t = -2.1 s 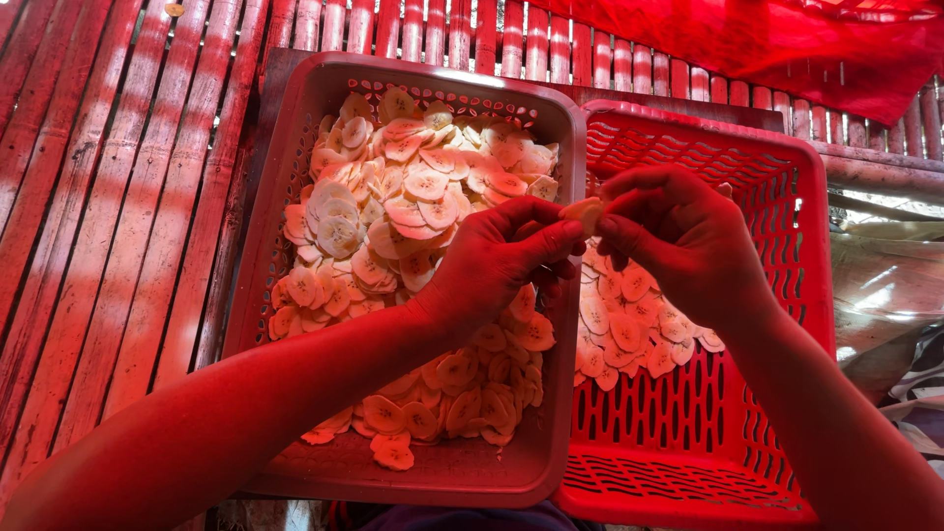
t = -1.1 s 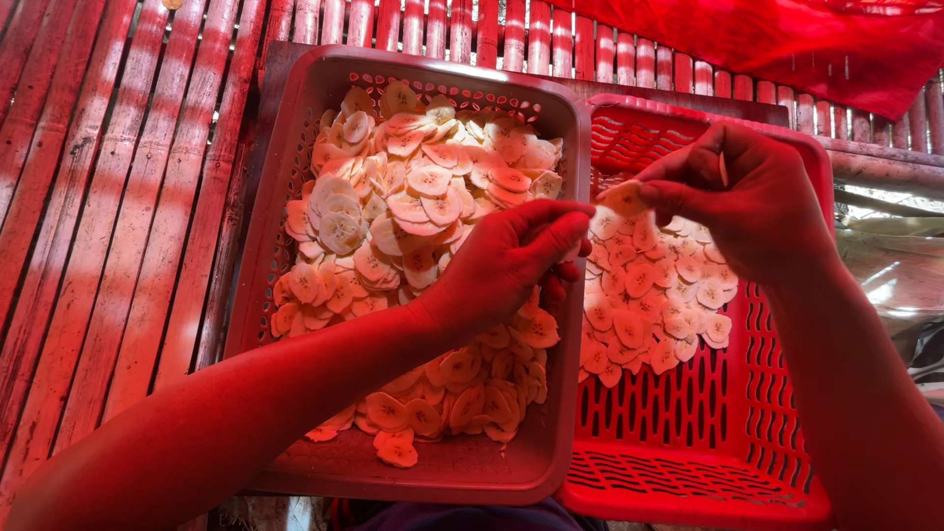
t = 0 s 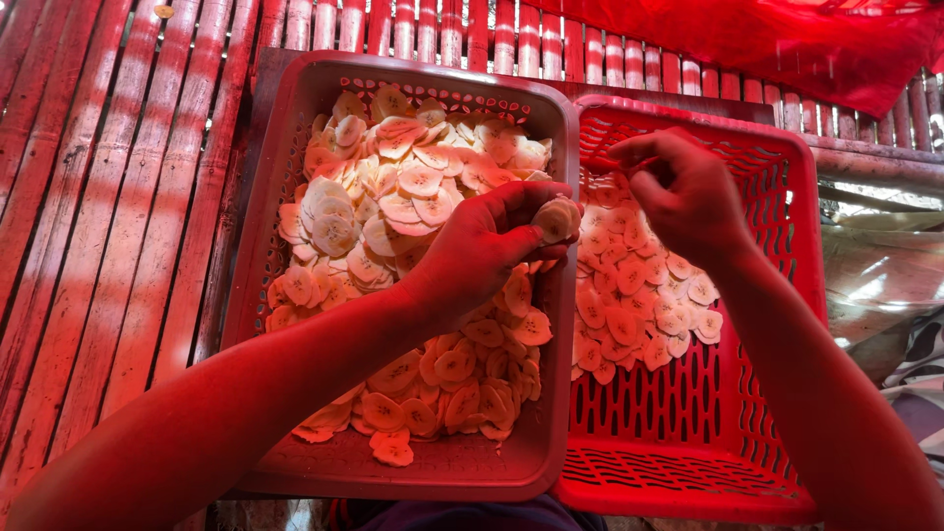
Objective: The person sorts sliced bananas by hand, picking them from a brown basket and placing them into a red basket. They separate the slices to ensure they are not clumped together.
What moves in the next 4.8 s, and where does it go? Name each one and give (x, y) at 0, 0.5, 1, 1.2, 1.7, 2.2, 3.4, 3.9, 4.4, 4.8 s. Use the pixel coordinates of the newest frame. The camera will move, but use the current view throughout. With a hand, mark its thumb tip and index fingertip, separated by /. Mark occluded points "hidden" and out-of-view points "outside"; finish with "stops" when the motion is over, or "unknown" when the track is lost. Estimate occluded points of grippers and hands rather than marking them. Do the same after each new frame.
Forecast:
small stack of banana slices: (556, 220) (563, 216) (574, 228) (578, 235) (577, 238) (576, 222) (579, 228) (579, 231) (588, 256) (604, 271)
left hand: (551, 222)/(565, 198) (554, 233)/(572, 196) (556, 237)/(576, 202) (558, 247)/(581, 212) (557, 241)/(581, 213) (556, 233)/(575, 199) (540, 223)/(568, 203) (556, 232)/(573, 206) (570, 260)/(585, 239) (584, 276)/(593, 258)
right hand: (632, 171)/(616, 155) (572, 247)/(567, 210) (728, 202)/(730, 187) (714, 241)/(709, 236) (626, 244)/(620, 209) (599, 234)/(591, 216) (636, 251)/(631, 218) (617, 231)/(603, 217) (665, 331)/(671, 325) (629, 304)/(608, 255)

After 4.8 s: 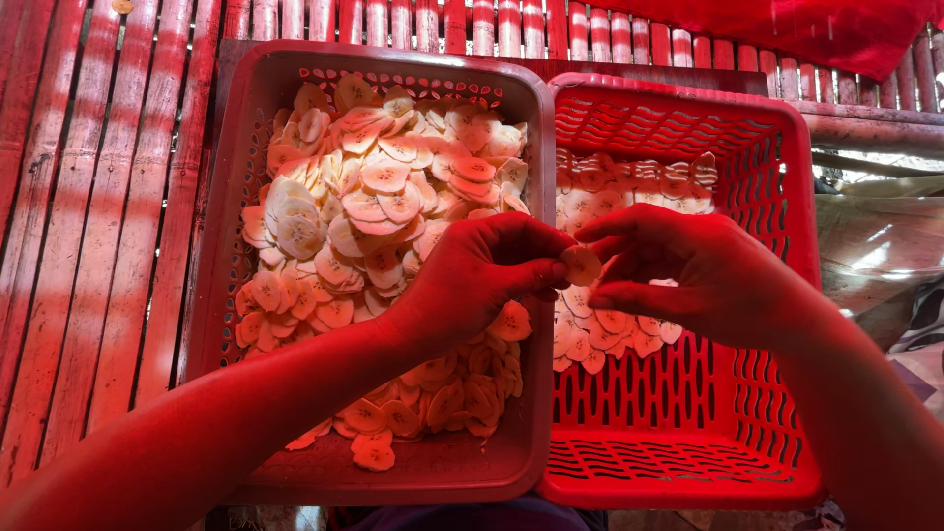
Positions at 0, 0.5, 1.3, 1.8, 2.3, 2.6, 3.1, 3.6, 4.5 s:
large clump of banana slices: (381, 199) hidden hidden (470, 212) (487, 199) (497, 205) (501, 212) (515, 234) (518, 233)
left hand: (560, 270)/(570, 250) (475, 152)/(496, 133) (381, 172)/(382, 148) (452, 136)/(491, 150) (501, 236)/(512, 163) (503, 239)/(515, 163) (516, 221)/(522, 176) (500, 183)/(529, 196) (527, 241)/(534, 196)
right hand: (608, 298)/(585, 247) (707, 277)/(697, 281) (619, 249)/(611, 230) (536, 255)/(537, 186) (539, 246)/(533, 218) (558, 226)/(539, 209) (615, 228)/(610, 212) (605, 292)/(591, 284) (663, 286)/(656, 280)

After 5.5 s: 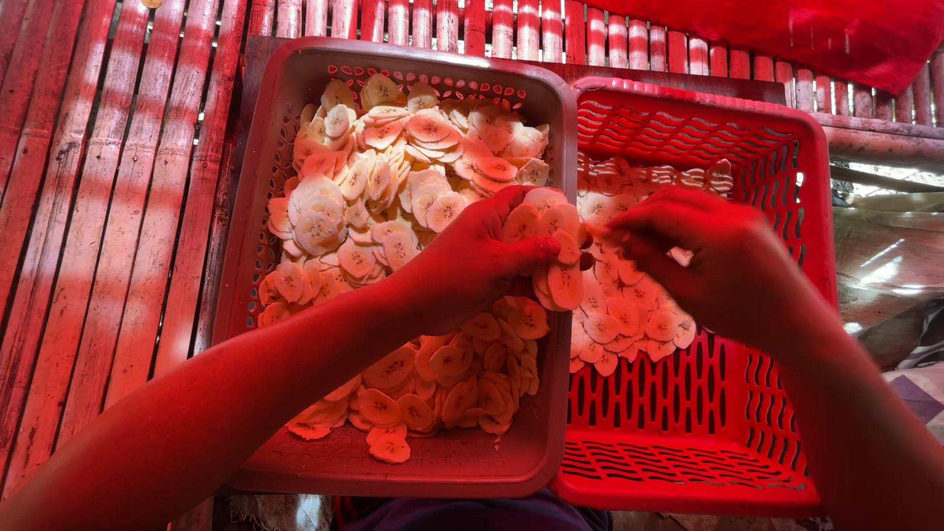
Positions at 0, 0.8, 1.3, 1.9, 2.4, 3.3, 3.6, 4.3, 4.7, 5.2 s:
large clump of banana slices: (546, 243) (554, 254) (546, 239) (520, 202) (541, 223) (556, 252) (553, 243) (550, 250) (549, 261) (550, 260)
left hand: (556, 243)/(566, 212) (542, 205)/(569, 217) (556, 220)/(576, 212) (543, 211)/(544, 179) (552, 223)/(564, 192) (557, 265)/(582, 237) (553, 260)/(577, 233) (541, 206)/(576, 224) (518, 162)/(591, 230) (541, 187)/(589, 225)
right hand: (622, 248)/(613, 224) (639, 273)/(638, 243) (612, 252)/(592, 230) (590, 304)/(580, 291) (603, 272)/(588, 245) (600, 258)/(601, 208) (623, 253)/(621, 232) (695, 242)/(675, 228) (562, 261)/(550, 200) (571, 269)/(588, 245)

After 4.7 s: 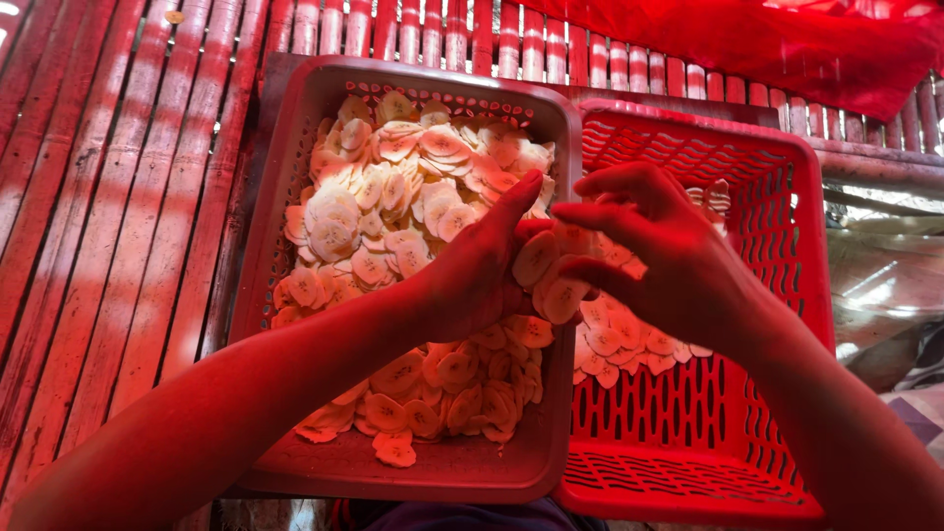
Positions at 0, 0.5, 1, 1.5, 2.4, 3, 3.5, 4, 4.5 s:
large clump of banana slices: (555, 270) (556, 268) (545, 225) (569, 272) (552, 247) (554, 238) stops
left hand: (527, 175)/(595, 241) (549, 199)/(593, 236) (526, 174)/(570, 193) (568, 267)/(595, 240) (530, 180)/(576, 212) (550, 249)/(567, 199) (555, 251)/(572, 209) stops
right hand: (568, 270)/(558, 211) (576, 277)/(593, 254) (610, 268)/(605, 265) (600, 236)/(588, 191) (629, 242)/(616, 217) (647, 227)/(639, 209) (676, 286)/(686, 296) (584, 286)/(580, 250) (698, 200)/(700, 190)

